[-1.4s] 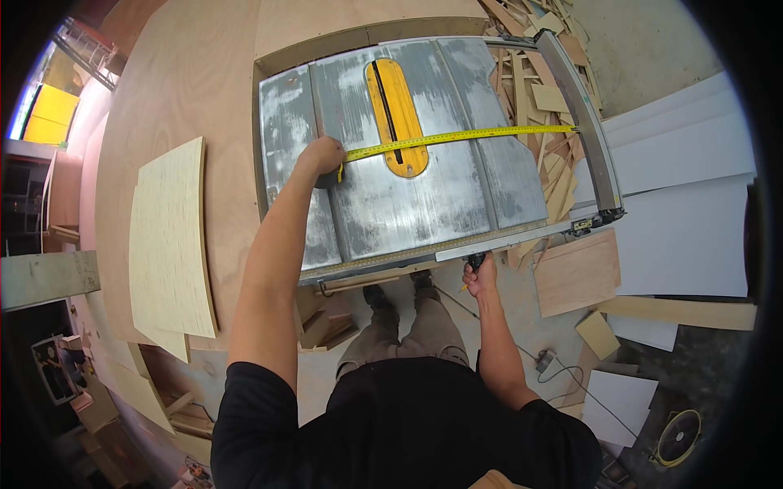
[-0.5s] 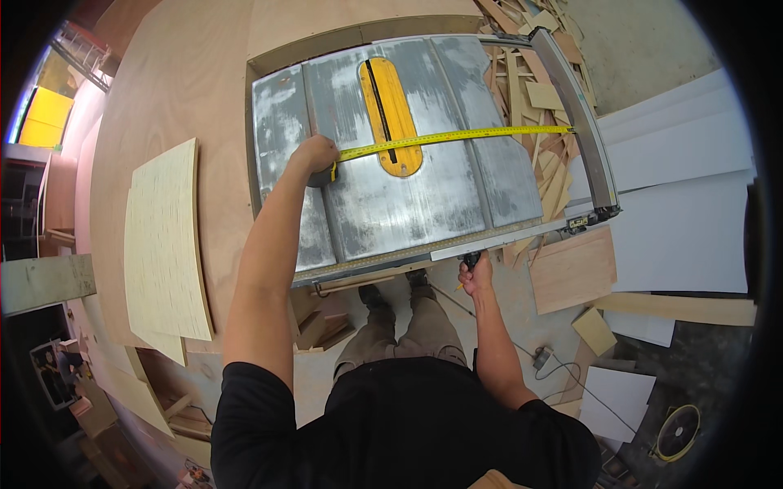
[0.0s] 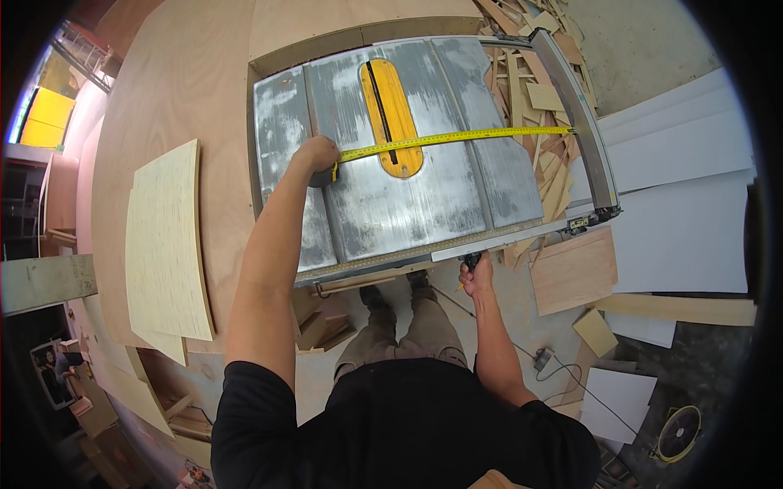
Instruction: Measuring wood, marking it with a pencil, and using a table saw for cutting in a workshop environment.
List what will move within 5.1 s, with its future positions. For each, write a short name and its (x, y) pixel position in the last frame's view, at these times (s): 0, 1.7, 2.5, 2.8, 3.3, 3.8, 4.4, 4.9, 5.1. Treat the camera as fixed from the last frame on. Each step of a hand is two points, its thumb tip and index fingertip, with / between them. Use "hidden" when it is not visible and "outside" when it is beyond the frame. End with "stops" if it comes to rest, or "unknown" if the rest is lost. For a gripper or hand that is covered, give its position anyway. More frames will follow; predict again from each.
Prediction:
yellow and black tape measure: (323, 175) (321, 322) (265, 371) (212, 335) (261, 377) (342, 395) (338, 436) (316, 432) (347, 377)
pale plywood panel: (168, 241) (168, 241) (168, 241) (168, 241) (195, 270) (240, 319) (270, 360) (377, 354) (451, 296)
yellow pencil: hidden hidden (371, 278) hidden hidden hidden (359, 337) (456, 386) (507, 351)
left hand: (336, 154)/(333, 157) (329, 298)/(325, 298) (234, 359)/(238, 357) (198, 322)/(208, 322) (244, 360)/(251, 366) (320, 377)/(320, 374) (321, 417)/(322, 411) (316, 414)/(288, 394) (354, 357)/(332, 328)
right hand: (483, 246)/(469, 255) (509, 216)/(500, 214) (362, 259)/(361, 261) (408, 279)/(399, 278) (609, 168)/(602, 183) (533, 209)/(542, 219) (327, 308)/(330, 310) (451, 360)/(449, 357) (521, 322)/(519, 320)

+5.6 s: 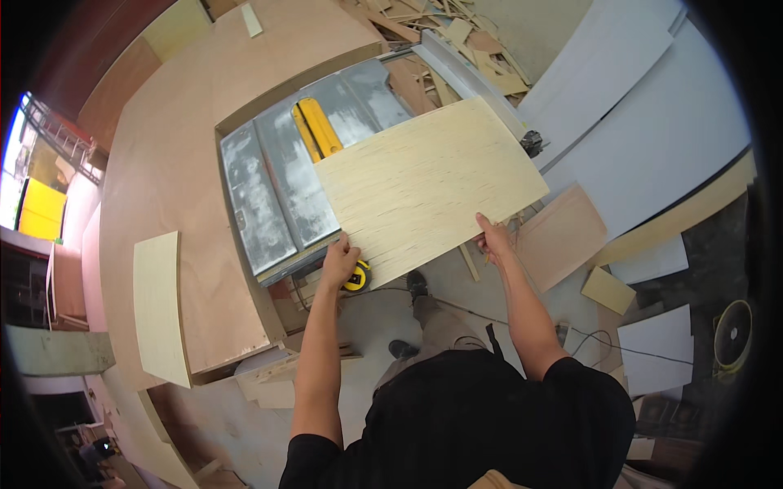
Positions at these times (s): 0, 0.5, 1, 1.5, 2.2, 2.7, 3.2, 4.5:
yellow and black tape measure: (356, 276) (349, 264) (348, 246) (348, 241) (340, 241) (332, 225) (337, 255) (286, 283)
pale plywood panel: (431, 189) (417, 175) (411, 162) (414, 160) (411, 160) (403, 147) (396, 143) (370, 97)
yellow pencil: hidden hidden hidden hidden (416, 168) (411, 151) (408, 145) (375, 93)
left hand: (358, 252)/(351, 239) (348, 238)/(348, 229) (345, 219)/(334, 206) (349, 212)/(328, 192) (342, 216)/(329, 192) (334, 204)/(323, 183) (348, 233)/(332, 207) (290, 255)/(265, 241)
right hand: (480, 215)/(480, 224) (470, 196)/(470, 209) (463, 180)/(462, 194) (466, 177)/(464, 191) (417, 189)/(416, 174) (412, 172)/(411, 157) (408, 164)/(409, 150) (371, 106)/(372, 98)

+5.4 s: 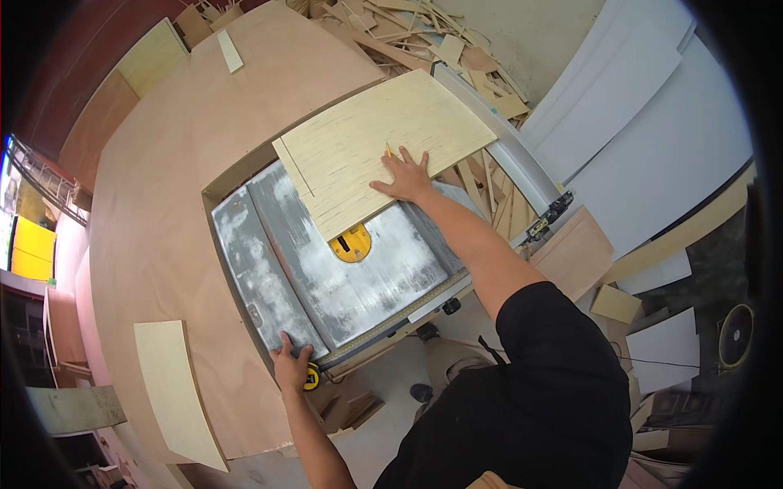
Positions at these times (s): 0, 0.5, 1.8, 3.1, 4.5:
yellow and black tape measure: (310, 377) (311, 373) (256, 400) stops
left hand: (309, 349)/(282, 334) (312, 347)/(284, 332) (253, 395)/(241, 399) (429, 189)/(395, 156) unknown
right hand: (374, 185)/(388, 157) (380, 180)/(395, 153) (378, 177)/(398, 153) (458, 153)/(451, 157) (449, 144)/(443, 147)

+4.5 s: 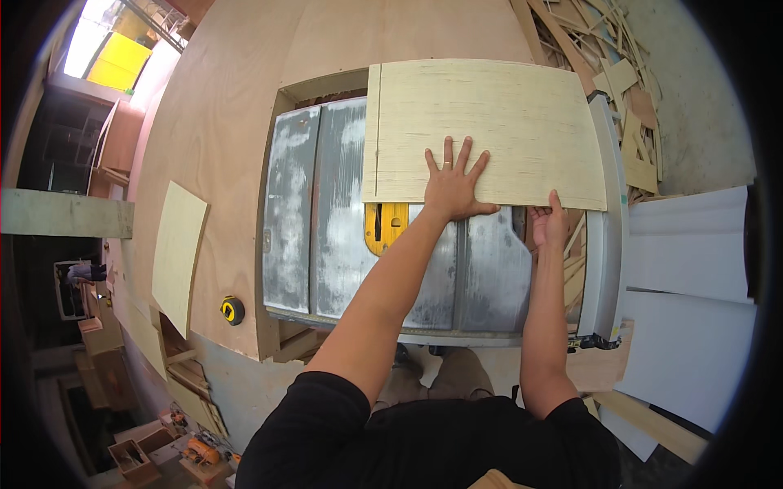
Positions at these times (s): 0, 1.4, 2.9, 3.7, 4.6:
pale plywood panel: (485, 134) (190, 309) (159, 258) stops
pale plywood panel: (177, 256) (177, 256) (238, 259) (364, 330) (487, 309)
right hand: (555, 191)/(548, 187) (214, 337)/(214, 329) (367, 389)/(369, 390) (460, 403)/(451, 385) (505, 372)/(498, 363)

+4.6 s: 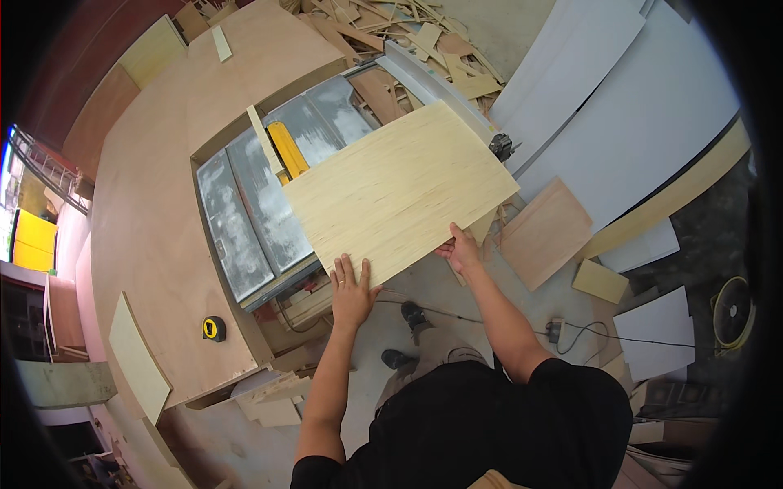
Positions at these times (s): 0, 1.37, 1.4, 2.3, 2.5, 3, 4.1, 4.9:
pale plywood panel: (399, 192) (380, 177) (380, 177) (379, 173) (370, 171) (360, 154) (354, 134) (338, 113)
yellow pencil: hidden (406, 206) (403, 202) (407, 177) (398, 176) (386, 154) (388, 122) (369, 100)
narrow plywood strip: (264, 139) (264, 139) (264, 139) (262, 128) (255, 131) (251, 119) (245, 103) (242, 91)
left hand: (381, 287)/(365, 259) (384, 196)/(360, 168) (385, 195)/(360, 167) (378, 187)/(356, 160) unknown
right hand: (452, 223)/(444, 227) (389, 224)/(392, 210) (388, 222)/(391, 207) (393, 203)/(395, 184) (386, 199)/(389, 179) (373, 178)/(376, 160) (376, 143)/(377, 130) (357, 121)/(358, 110)

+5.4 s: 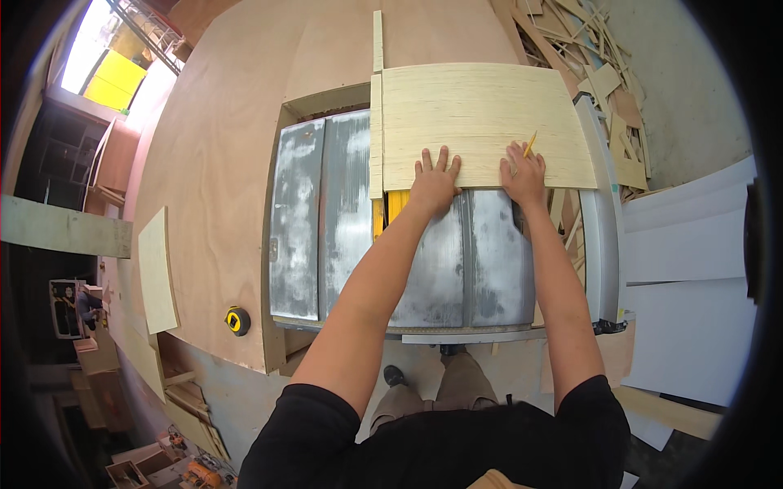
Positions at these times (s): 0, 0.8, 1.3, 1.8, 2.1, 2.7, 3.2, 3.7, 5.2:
pale plywood panel: (485, 127) (475, 134) (213, 231) (171, 276) stops
yellow pencil: (530, 144) (449, 267) (375, 357) (381, 399) (451, 444) (358, 380) (294, 264) (295, 269) hidden
narrow plywood strip: (378, 40) (353, 54) (353, 54) (353, 54) (353, 54) (353, 54) (353, 54) (353, 54) hidden
narrow plywood strip: (376, 136) (376, 136) (376, 136) (376, 136) (376, 136) (376, 136) (378, 137) (318, 44) hidden
left hand: (458, 190)/(455, 158) (420, 156)/(427, 151) (175, 338)/(176, 325) (314, 347)/(332, 334) (370, 317)/(376, 314) (360, 361)/(378, 362) (296, 264)/(294, 260) (296, 271)/(294, 268) (345, 440)/(346, 438)
right hand: (508, 162)/(514, 151) (544, 169)/(534, 172) (367, 370)/(370, 370) (367, 415)/(375, 416) (432, 452)/(435, 441) (351, 389)/(361, 356) (359, 83)/(372, 89) (326, 26)/(332, 32) (365, 406)/(379, 407)

